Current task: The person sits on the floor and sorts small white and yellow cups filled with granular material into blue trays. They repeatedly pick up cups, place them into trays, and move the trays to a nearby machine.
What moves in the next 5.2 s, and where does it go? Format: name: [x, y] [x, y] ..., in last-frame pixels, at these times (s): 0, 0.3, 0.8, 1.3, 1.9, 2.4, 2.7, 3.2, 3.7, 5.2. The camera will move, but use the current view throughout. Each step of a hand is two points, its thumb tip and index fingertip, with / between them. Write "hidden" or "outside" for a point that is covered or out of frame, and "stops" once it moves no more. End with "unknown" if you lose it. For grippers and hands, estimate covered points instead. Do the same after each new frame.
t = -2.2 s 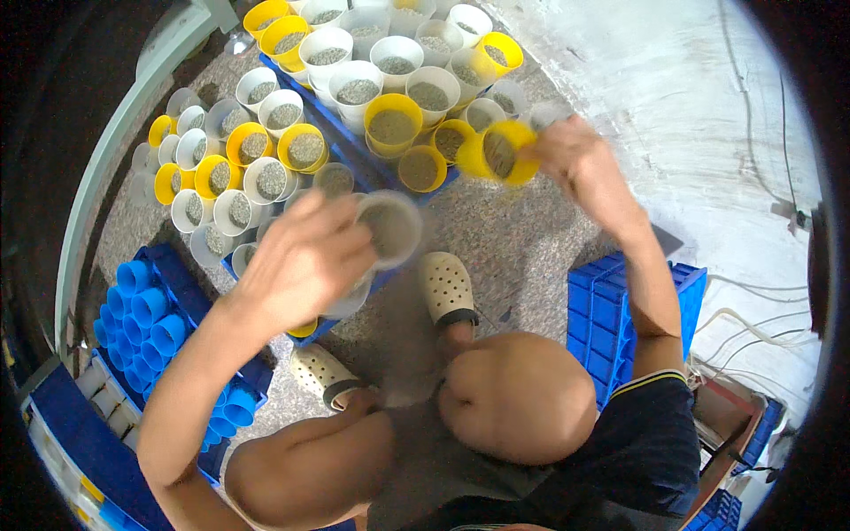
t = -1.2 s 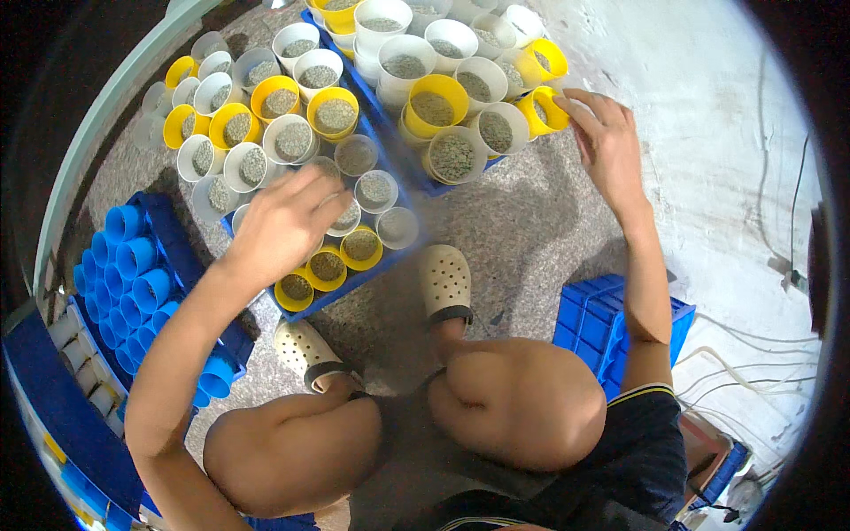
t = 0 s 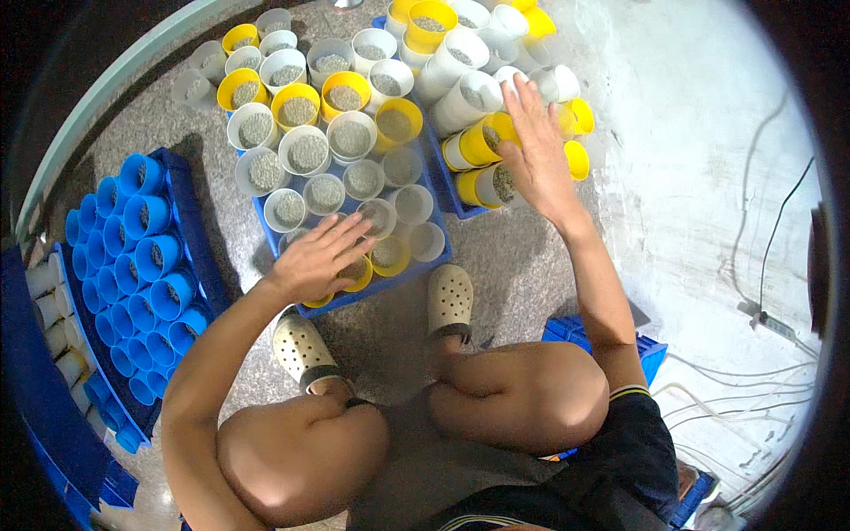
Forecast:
bunch of white and yellow cups: [494, 166] [494, 166] [494, 166] [494, 166] [494, 166] [494, 166] [507, 144] [491, 177] [318, 259] [320, 173]
bunch of yellow and clear cups: [571, 139] [571, 139] [571, 139] [571, 139] [571, 139] [571, 139] [563, 142] [592, 183] [417, 235] [500, 152]
left hand: [351, 285]/[374, 239] [382, 245]/[388, 230] outside outside [369, 314]/[370, 273] [461, 189]/[469, 160] [508, 168]/[518, 161] [483, 203]/[499, 196] [306, 297]/[324, 285] [307, 211]/[318, 185]
right hand: [493, 143]/[501, 91] [478, 148]/[481, 103] unknown

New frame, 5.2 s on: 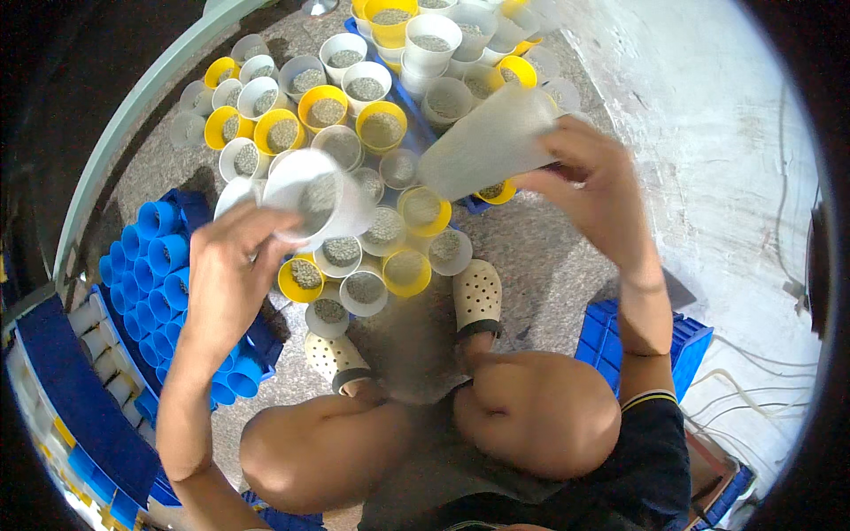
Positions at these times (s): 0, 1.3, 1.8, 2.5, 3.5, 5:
blue tray of white and yellow cups: [356, 199] [356, 199] [347, 185] [351, 221] [369, 274] [371, 272]
left hand: [291, 241]/[293, 217] [285, 146]/[260, 109] [337, 43]/[302, 65] [339, 82]/[299, 104] [361, 139]/[322, 164] [318, 163]/[305, 180]
right hand: [521, 176]/[528, 153] [355, 192]/[355, 127] [356, 197]/[359, 131] [374, 231]/[372, 168] [420, 291]/[413, 245] unknown

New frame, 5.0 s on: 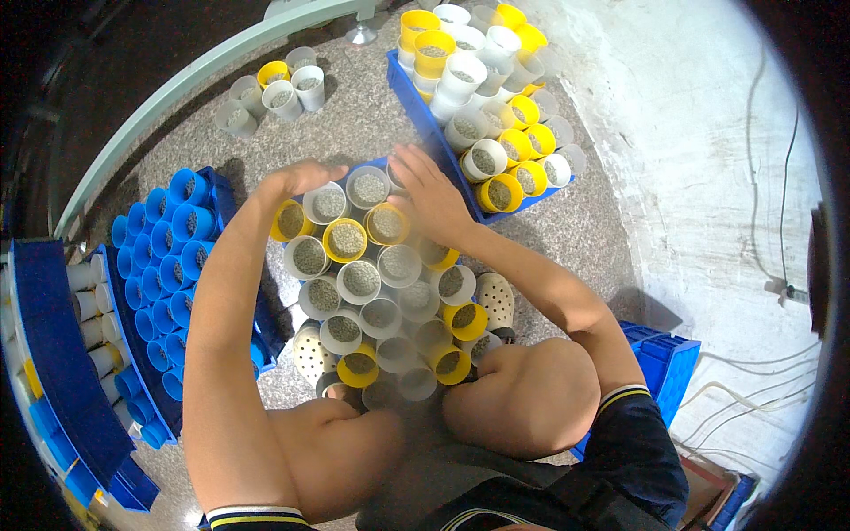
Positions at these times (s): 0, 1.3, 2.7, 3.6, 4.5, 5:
bunch of translucent cups: [240, 108] [240, 108] [245, 101] [240, 166] [330, 204] [450, 29]
bunch of yellow, white and clear cups: [290, 84] [290, 84] [286, 83] [329, 127] [417, 174] [562, 65]
left hand: [350, 169]/[331, 186] [338, 166]/[330, 190] [240, 112]/[248, 101] [242, 172]/[235, 161] [328, 210]/[323, 198] [437, 23]/[414, 17]

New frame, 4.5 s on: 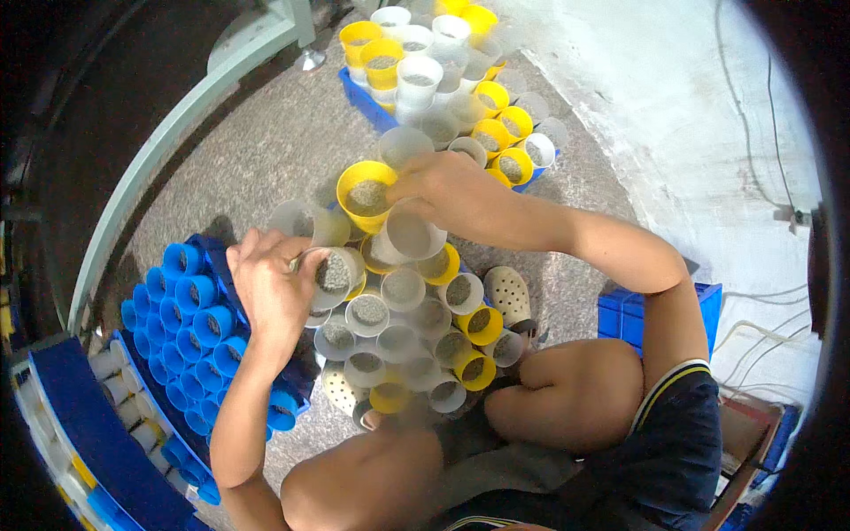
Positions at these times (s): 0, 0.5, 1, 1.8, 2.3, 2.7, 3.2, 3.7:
bunch of translucent cups: [316, 252] [406, 30] outside [373, 31] [378, 29] [375, 31] [372, 34] [373, 38]
bunch of yellow, white and clear cups: [394, 199] [522, 38] outside [415, 6] [391, 15] [402, 17] stops
left hand: [317, 255]/[309, 246] [372, 36]/[348, 37] [385, 1]/outside [354, 43]/[340, 41] stops
right hand: [408, 208]/[395, 203] [534, 37]/[522, 24] outside outside [381, 5]/outside outside [405, 14]/[405, 10] [410, 18]/[397, 12]

